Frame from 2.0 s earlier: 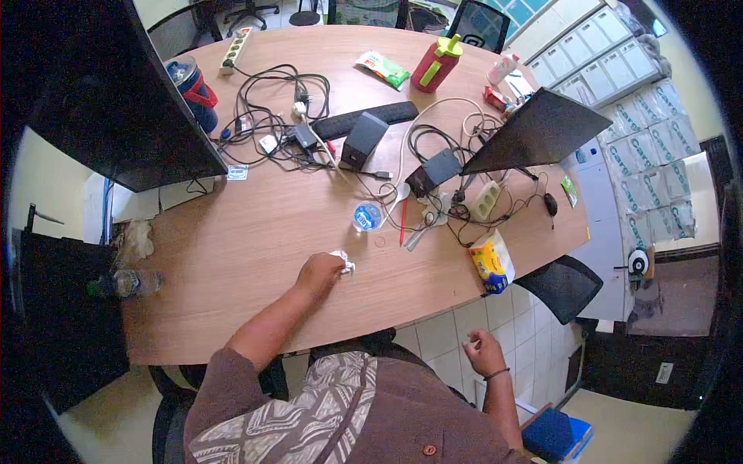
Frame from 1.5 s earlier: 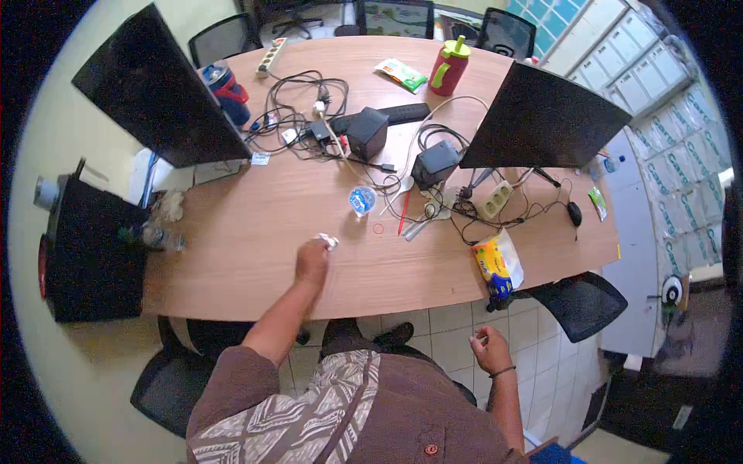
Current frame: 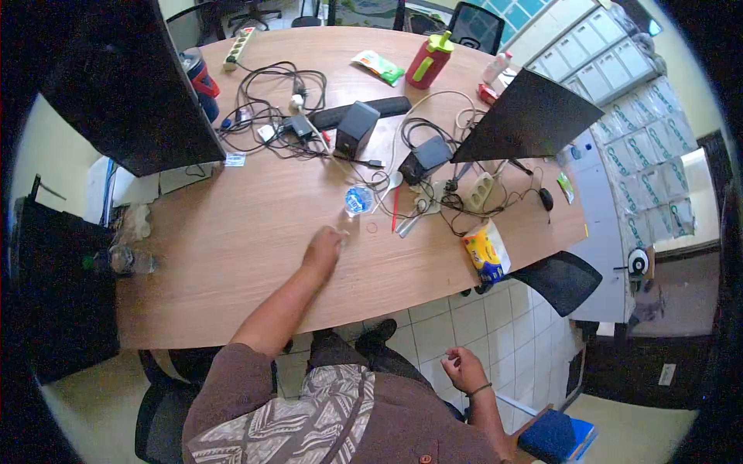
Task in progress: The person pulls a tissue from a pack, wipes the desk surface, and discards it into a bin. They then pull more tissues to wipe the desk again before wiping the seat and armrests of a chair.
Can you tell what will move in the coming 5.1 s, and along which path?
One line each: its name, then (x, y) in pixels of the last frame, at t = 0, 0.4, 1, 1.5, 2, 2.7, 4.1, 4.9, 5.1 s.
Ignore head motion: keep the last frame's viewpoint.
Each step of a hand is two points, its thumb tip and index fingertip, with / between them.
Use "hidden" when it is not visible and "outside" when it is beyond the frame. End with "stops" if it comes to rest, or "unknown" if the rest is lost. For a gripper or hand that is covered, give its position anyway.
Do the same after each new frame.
small crumpled white tissue: (344, 235) (378, 231) (400, 247) (364, 290) (314, 307) (342, 251) (366, 301) (353, 293) (335, 255)
white tissue sheet: hidden hidden hidden (488, 238) (493, 272) (360, 338) (364, 322) stops
left hand: (339, 238)/(342, 232) (377, 233)/(378, 231) (400, 249)/(399, 246) (371, 293)/(366, 289) (321, 307)/(313, 299) (339, 255)/(340, 250) (363, 305)/(367, 298) (353, 304)/(355, 296) (335, 260)/(336, 252)
right hand: (444, 360)/(450, 351) (452, 363)/(458, 355) (500, 332)/(504, 324) (497, 244)/(500, 251) (507, 283)/(504, 276) (373, 318)/(361, 321) (380, 310)/(372, 300) (386, 314)/(376, 305) (384, 314)/(375, 305)

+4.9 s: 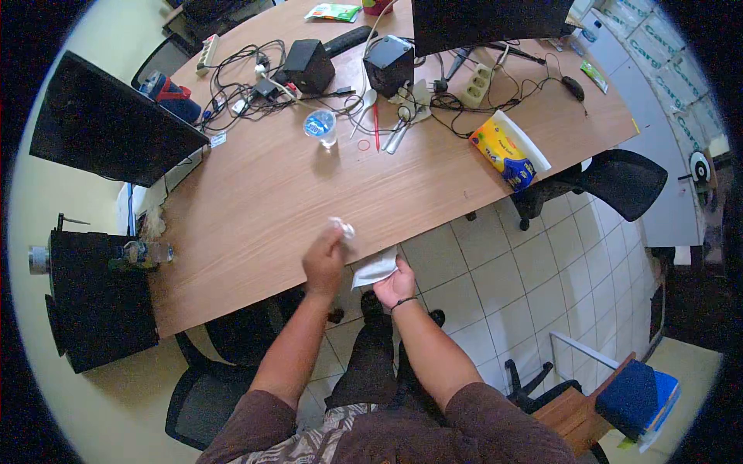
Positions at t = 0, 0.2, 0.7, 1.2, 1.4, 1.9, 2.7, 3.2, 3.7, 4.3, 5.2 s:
small crumpled white tissue: (342, 229) (317, 192) (376, 241) (373, 181) (383, 231) (375, 257) (368, 274) (298, 237) (284, 242) stops
white tissue sheet: (375, 268) (375, 270) (381, 267) (373, 268) (382, 264) (386, 264) (385, 268) (391, 278) (384, 299) (355, 278) (334, 271)
left hand: (340, 239)/(342, 230) (314, 195)/(315, 188) (367, 244)/(373, 237) (364, 184)/(367, 181) (378, 238)/(381, 229) (376, 274)/(381, 265) (369, 285)/(376, 277) (296, 243)/(295, 235) (340, 271)/(380, 285) (300, 258)/(336, 246) (323, 276)/(316, 261)
right hand: (399, 251)/(384, 242) (398, 251)/(383, 242) (397, 249)/(382, 241) (395, 251)/(382, 241) (394, 250)/(380, 240) (395, 254)/(379, 248) (400, 259)/(384, 253) (411, 263)/(393, 257) (406, 283)/(379, 277) (387, 245)/(376, 243) (311, 266)/(309, 263)

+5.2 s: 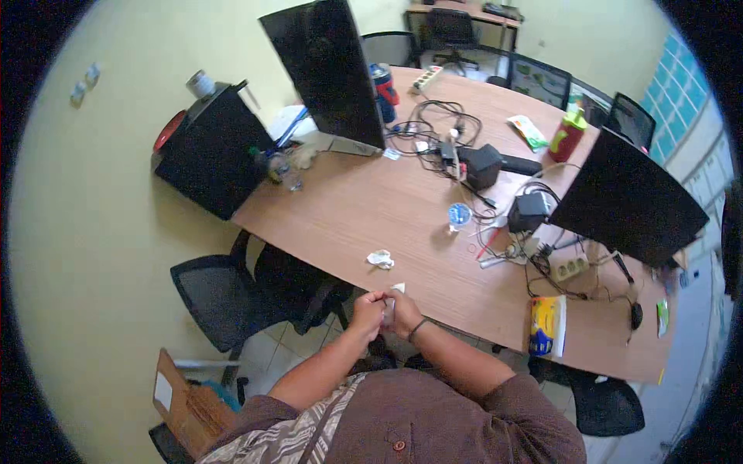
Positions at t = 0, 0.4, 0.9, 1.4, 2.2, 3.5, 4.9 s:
small crumpled white tissue: (380, 259) (380, 259) (297, 298) (227, 330) (203, 360) (226, 298) hidden
black mesh office chair with armrests: (255, 292) (255, 292) (253, 291) (245, 293) (242, 311) (247, 324) (237, 329)
left hand: (385, 298)/(388, 287) (350, 327)/(340, 305) (215, 330)/(196, 330) (206, 338)/(197, 335) (201, 369)/(200, 366) (211, 379)/(214, 384) (196, 382)/(200, 390)
right hand: (386, 288)/(384, 284) (373, 280)/(370, 271) (355, 269)/(357, 264) (233, 331)/(229, 328) (205, 353)/(202, 352) (227, 301)/(227, 296) (281, 337)/(274, 339)

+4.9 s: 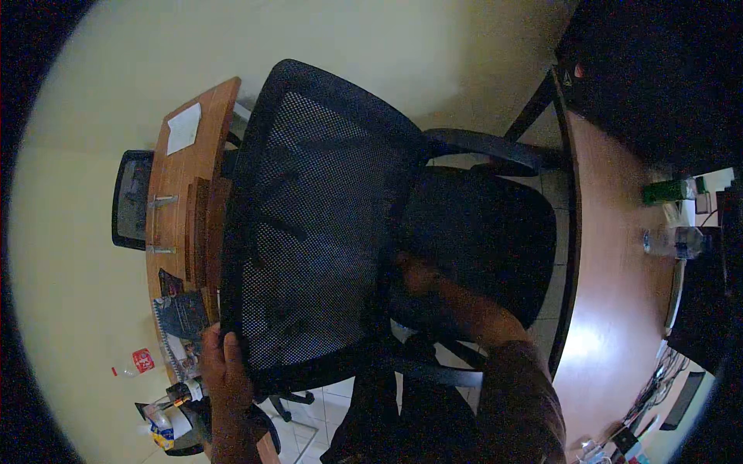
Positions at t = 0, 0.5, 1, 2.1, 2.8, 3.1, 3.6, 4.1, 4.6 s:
small crumpled white tissue: hidden hidden hidden (534, 299) (436, 316) (426, 349) (505, 253) (493, 231) (491, 194)
black mesh office chair with armrests: (389, 246) (394, 253) (401, 246) (417, 238) (357, 220) (338, 213) (365, 188) (376, 177) (382, 185)
left hand: (226, 330)/(222, 323) (221, 321)/(223, 310) (218, 307)/(215, 297) (211, 237)/(209, 231) (190, 162)/(191, 151) (285, 265)/(258, 234) (288, 262)/(260, 242) (281, 247)/(258, 226) (277, 246)/(257, 224)
right hand: (406, 271)/(394, 255) (423, 272)/(413, 261) (454, 296)/(442, 296) (527, 304)/(531, 293) (453, 323)/(450, 312) (438, 355)/(438, 344) (509, 258)/(512, 237) (484, 240)/(497, 213) (494, 206)/(494, 182)

